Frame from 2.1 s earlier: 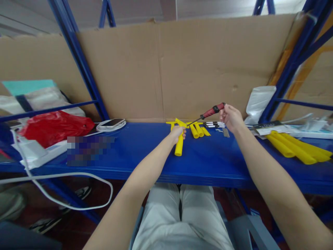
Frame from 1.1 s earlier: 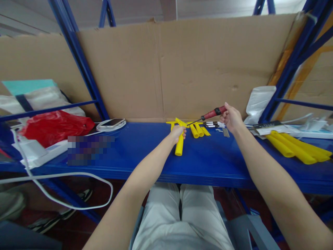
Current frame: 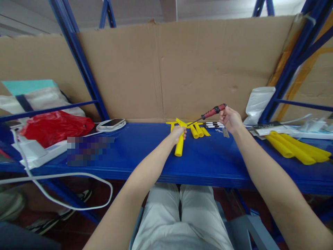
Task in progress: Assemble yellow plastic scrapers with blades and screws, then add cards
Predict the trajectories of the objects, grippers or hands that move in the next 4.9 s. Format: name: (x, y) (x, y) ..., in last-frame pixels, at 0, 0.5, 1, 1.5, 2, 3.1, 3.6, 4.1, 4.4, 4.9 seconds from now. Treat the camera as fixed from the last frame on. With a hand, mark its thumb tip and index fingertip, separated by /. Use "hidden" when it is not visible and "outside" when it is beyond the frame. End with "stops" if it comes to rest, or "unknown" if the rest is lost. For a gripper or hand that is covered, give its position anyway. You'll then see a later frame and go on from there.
red and black screwdriver: (210, 114) (211, 116) (210, 114) (210, 115) (210, 114) (211, 116) (211, 115) (210, 120) (202, 124) (192, 135)
right hand: (223, 102)/(224, 109) (226, 100)/(224, 108) (224, 102)/(227, 111) (219, 104)/(222, 109) (219, 103)/(221, 109) (220, 104)/(223, 109) (220, 104)/(225, 110) (218, 106)/(224, 113) (207, 113)/(214, 118) (198, 139)/(203, 136)

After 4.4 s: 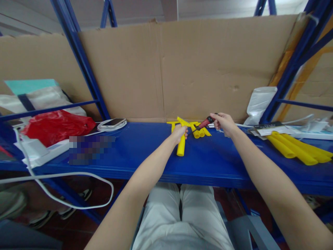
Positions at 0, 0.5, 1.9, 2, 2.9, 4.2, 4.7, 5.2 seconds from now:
yellow plastic T-shaped scraper: (182, 138) (182, 138) (182, 138) (182, 138) (184, 137) (190, 136) stops
red and black screwdriver: (203, 124) (193, 135) (195, 137) stops
thin metal scraper blade: hidden hidden hidden hidden hidden (208, 124) (197, 118) (197, 118)
left hand: (188, 128)/(188, 126) (188, 128)/(187, 126) (187, 128)/(188, 126) (187, 128)/(188, 126) (189, 127)/(189, 123) (196, 132)/(196, 120) stops
right hand: (208, 113)/(215, 118) (199, 139)/(204, 136) (224, 132)/(219, 131) (222, 132)/(218, 130) (216, 132)/(215, 133) (201, 124)/(202, 126) (201, 124)/(202, 125) (201, 124)/(202, 119)

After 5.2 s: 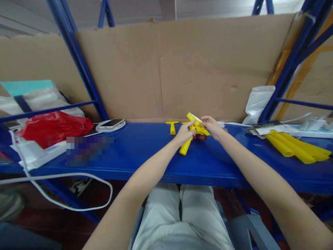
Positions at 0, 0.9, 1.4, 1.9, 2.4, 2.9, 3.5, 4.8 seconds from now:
yellow plastic T-shaped scraper: (188, 135) (191, 125) (192, 125) (185, 135) (185, 135) (185, 135) (185, 135) (188, 139)
right hand: (199, 123)/(201, 119) (200, 123)/(199, 122) (200, 123)/(199, 120) (224, 129)/(221, 128) (221, 132)/(218, 131) (220, 130)/(218, 131) (217, 129)/(216, 131) (198, 123)/(202, 121)

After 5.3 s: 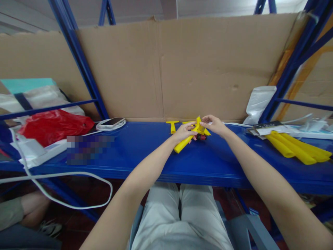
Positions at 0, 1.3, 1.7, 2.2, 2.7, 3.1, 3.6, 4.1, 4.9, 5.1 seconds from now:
yellow plastic T-shaped scraper: (188, 138) (184, 133) (183, 134) (183, 136) (183, 136) (184, 136) (183, 135) stops
red and black screwdriver: (197, 138) (193, 132) (208, 121) (213, 114) (211, 114) (211, 114) (209, 112) (206, 115) stops
left hand: (198, 133)/(198, 120) (188, 126)/(184, 118) (188, 128)/(184, 119) (188, 131)/(184, 122) (188, 130)/(186, 122) (189, 129)/(187, 121) (189, 128)/(185, 121) (185, 129)/(182, 121) stops
right hand: (200, 123)/(202, 121) (197, 132)/(197, 132) (214, 107)/(218, 113) (227, 101)/(224, 107) (227, 100)/(226, 107) (226, 101)/(227, 108) (222, 104)/(222, 104) (216, 106)/(217, 106) (218, 103)/(222, 111) (221, 102)/(218, 109)

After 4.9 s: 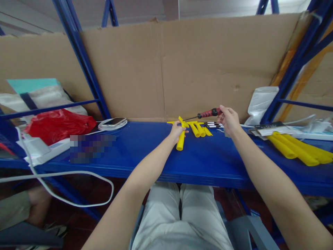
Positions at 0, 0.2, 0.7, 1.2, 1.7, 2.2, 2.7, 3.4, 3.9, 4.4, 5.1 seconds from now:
right hand: (220, 104)/(223, 111) (222, 102)/(219, 110) (220, 103)/(222, 110) (220, 104)/(216, 109) (219, 103)/(221, 111) (221, 103)/(220, 109) (221, 103)/(218, 109) (221, 103)/(221, 111) stops

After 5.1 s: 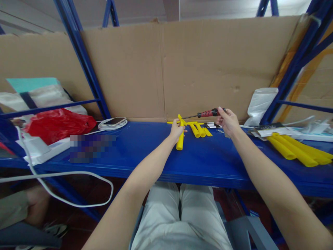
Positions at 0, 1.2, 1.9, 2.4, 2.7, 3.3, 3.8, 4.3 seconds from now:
red and black screwdriver: (205, 114) (206, 117) (207, 115) (205, 115) (205, 114) (210, 115) (205, 125) (200, 131)
right hand: (218, 106)/(222, 112) (214, 109)/(217, 115) (217, 107)/(219, 114) (214, 108)/(214, 111) (215, 108)/(217, 113) (220, 105)/(222, 113) (211, 113)/(215, 118) (204, 132)/(209, 130)

